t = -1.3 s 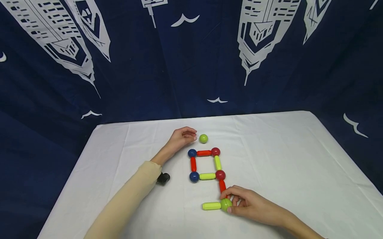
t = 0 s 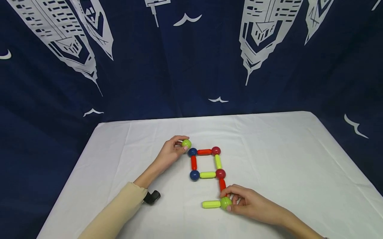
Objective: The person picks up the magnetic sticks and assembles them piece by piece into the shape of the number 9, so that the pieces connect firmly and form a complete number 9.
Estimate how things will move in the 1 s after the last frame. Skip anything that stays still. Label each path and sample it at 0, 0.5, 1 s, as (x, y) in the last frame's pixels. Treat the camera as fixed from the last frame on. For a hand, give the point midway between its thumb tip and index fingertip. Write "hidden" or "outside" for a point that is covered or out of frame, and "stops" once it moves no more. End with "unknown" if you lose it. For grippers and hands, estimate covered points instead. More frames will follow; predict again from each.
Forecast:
green magnetic ball: (187, 144) (180, 176) (194, 200)
left hand: (192, 144) (186, 176) (199, 202)

